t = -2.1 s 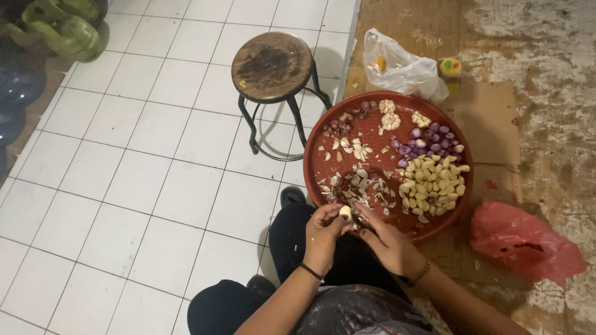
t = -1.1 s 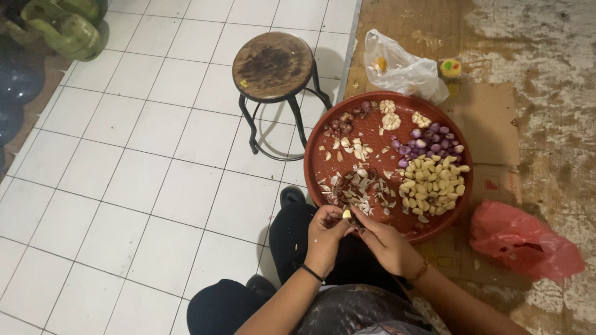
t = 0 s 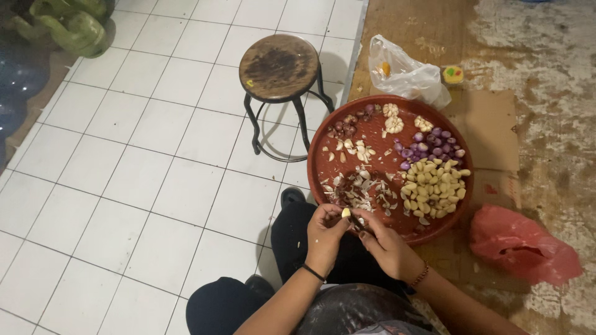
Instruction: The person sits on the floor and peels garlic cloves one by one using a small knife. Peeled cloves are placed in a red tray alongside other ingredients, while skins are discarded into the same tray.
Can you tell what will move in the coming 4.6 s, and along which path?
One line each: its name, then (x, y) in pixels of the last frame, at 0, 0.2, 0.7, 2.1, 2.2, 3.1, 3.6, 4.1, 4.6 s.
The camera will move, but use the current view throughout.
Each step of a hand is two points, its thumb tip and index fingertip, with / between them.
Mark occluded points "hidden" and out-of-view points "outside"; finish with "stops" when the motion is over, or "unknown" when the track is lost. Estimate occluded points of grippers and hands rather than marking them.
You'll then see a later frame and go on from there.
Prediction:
small knife: (359, 224) (360, 223) (357, 223) (350, 221) (355, 217) (345, 228) (348, 228) (351, 226) (356, 226)
plump garlic clove: (346, 213) (345, 212) (339, 213) (329, 222) (328, 221) (331, 220) (334, 222) (337, 221) (341, 222)
left hand: (348, 218)/(343, 211) (347, 217)/(341, 211) (341, 217)/(335, 211) (329, 225)/(325, 215) (329, 227)/(324, 210) (330, 224)/(331, 212) (334, 226)/(335, 213) (336, 225)/(338, 213) (340, 225)/(340, 212)
right hand: (365, 236)/(355, 210) (366, 236)/(353, 211) (362, 237)/(347, 212) (361, 231)/(345, 211) (365, 226)/(349, 204) (347, 240)/(337, 218) (353, 237)/(340, 217) (354, 237)/(343, 218) (359, 235)/(346, 218)

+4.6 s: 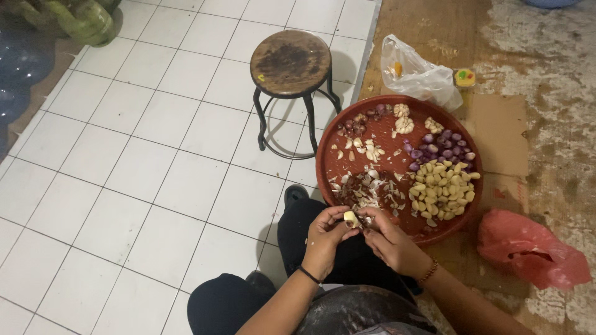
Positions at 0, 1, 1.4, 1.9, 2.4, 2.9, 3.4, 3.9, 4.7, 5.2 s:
small knife: (365, 222) (376, 237) (367, 225) (364, 227) (364, 225) (377, 226) (382, 225) (459, 201) (388, 153) (375, 149)
plump garlic clove: (350, 218) (349, 218) (348, 218) (344, 217) (346, 218) (357, 224) (363, 228) (452, 198) hidden hidden
left hand: (349, 222)/(349, 209) (348, 220)/(348, 208) (347, 220)/(348, 209) (342, 219)/(342, 208) (344, 220)/(345, 211) (353, 221)/(355, 218) (350, 220)/(354, 219) (342, 215)/(336, 203) (356, 234)/(355, 212) (359, 237)/(361, 216)
right hand: (368, 231)/(356, 215) (375, 229)/(362, 210) (371, 230)/(358, 212) (367, 238)/(359, 215) (365, 234)/(357, 215) (361, 226)/(362, 212) (367, 230)/(370, 224) (446, 199)/(453, 194) (385, 162)/(391, 159) (375, 159)/(381, 152)

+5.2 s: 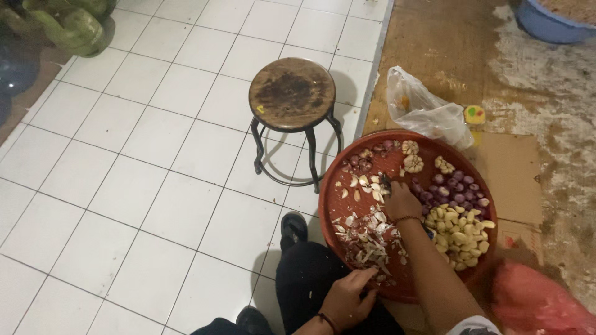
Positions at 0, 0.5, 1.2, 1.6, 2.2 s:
small knife: (386, 184) (406, 238) (390, 299) (393, 294) (376, 298)
left hand: (374, 292)/(376, 269) (374, 289)/(375, 267) (366, 308)/(364, 298) (357, 298)/(357, 291) (360, 290)/(363, 287)
right hand: (386, 196)/(392, 188) (394, 242)/(401, 227) (374, 308)/(380, 304) (398, 305)/(390, 283) (378, 311)/(373, 288)

